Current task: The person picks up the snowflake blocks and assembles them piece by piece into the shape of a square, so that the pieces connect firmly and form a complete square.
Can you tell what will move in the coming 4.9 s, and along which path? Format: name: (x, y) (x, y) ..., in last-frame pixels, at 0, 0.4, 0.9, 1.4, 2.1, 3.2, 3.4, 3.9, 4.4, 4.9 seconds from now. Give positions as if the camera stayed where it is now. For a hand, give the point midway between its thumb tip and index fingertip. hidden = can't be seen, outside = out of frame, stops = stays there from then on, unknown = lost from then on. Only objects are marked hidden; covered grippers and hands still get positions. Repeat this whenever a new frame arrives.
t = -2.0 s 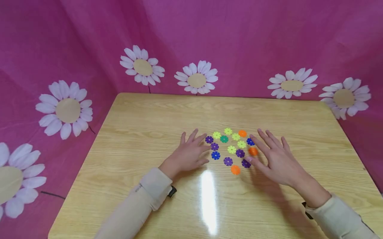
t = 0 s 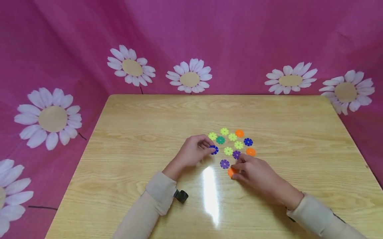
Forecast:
blue snowflake block: (214, 150) (214, 150) (214, 151) (213, 152) (216, 152) (218, 153) (218, 153) (217, 153) (215, 156) (213, 159)
orange snowflake block: (232, 173) (232, 172) (232, 171) (232, 161) (229, 155) (227, 152) (227, 152) (225, 152) (223, 152) (222, 155)
right hand: (232, 170) (232, 171) (232, 170) (233, 161) (231, 155) (229, 154) (229, 154) (227, 153) stops

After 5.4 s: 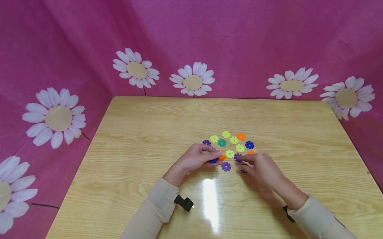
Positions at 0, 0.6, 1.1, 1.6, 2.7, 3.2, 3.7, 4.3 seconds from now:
purple snowflake block: (244, 169) (244, 168) (244, 168) (244, 167) (235, 159) (232, 159) (230, 158) (229, 159)
right hand: (238, 162) (242, 166) (243, 166) (243, 166) (237, 157) (235, 156) (233, 155) (232, 155)

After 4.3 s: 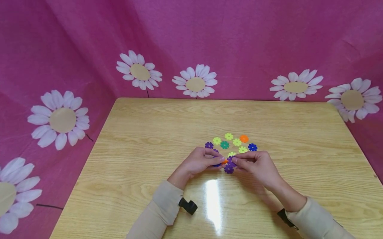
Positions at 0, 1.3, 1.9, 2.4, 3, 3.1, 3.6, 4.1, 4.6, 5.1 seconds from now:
blue snowflake block: (217, 164) (214, 159) (215, 159) (213, 161) (212, 161) stops

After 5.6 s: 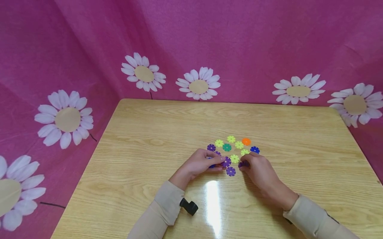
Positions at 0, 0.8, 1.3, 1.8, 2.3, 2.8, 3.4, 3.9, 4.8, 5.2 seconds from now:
purple snowflake block: (243, 164) (240, 160) (237, 160) (234, 161) (231, 160) (232, 160) (231, 159) (231, 161) (229, 161) (227, 162)
right hand: (241, 163) (242, 159) (239, 159) (237, 160) (235, 159) (235, 160) (234, 157) (234, 160) (235, 157) (234, 157)

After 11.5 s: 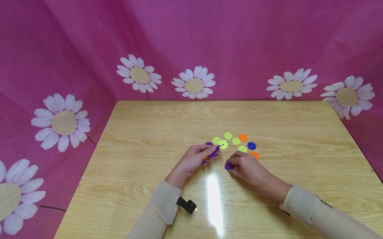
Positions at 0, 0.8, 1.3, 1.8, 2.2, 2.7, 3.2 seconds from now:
blue snowflake block: (203, 162) (204, 161) (205, 164) (207, 165) (214, 170) (206, 174) (210, 176)
orange snowflake block: (206, 158) (207, 157) (208, 158) (210, 159) (217, 161) (210, 166) (213, 167)
purple snowflake block: (229, 166) (232, 164) (235, 151) (231, 143) (230, 144) (227, 148) (227, 149)
right hand: (228, 165) (231, 159) (237, 146) (234, 141) (233, 144) (230, 148) (229, 149)

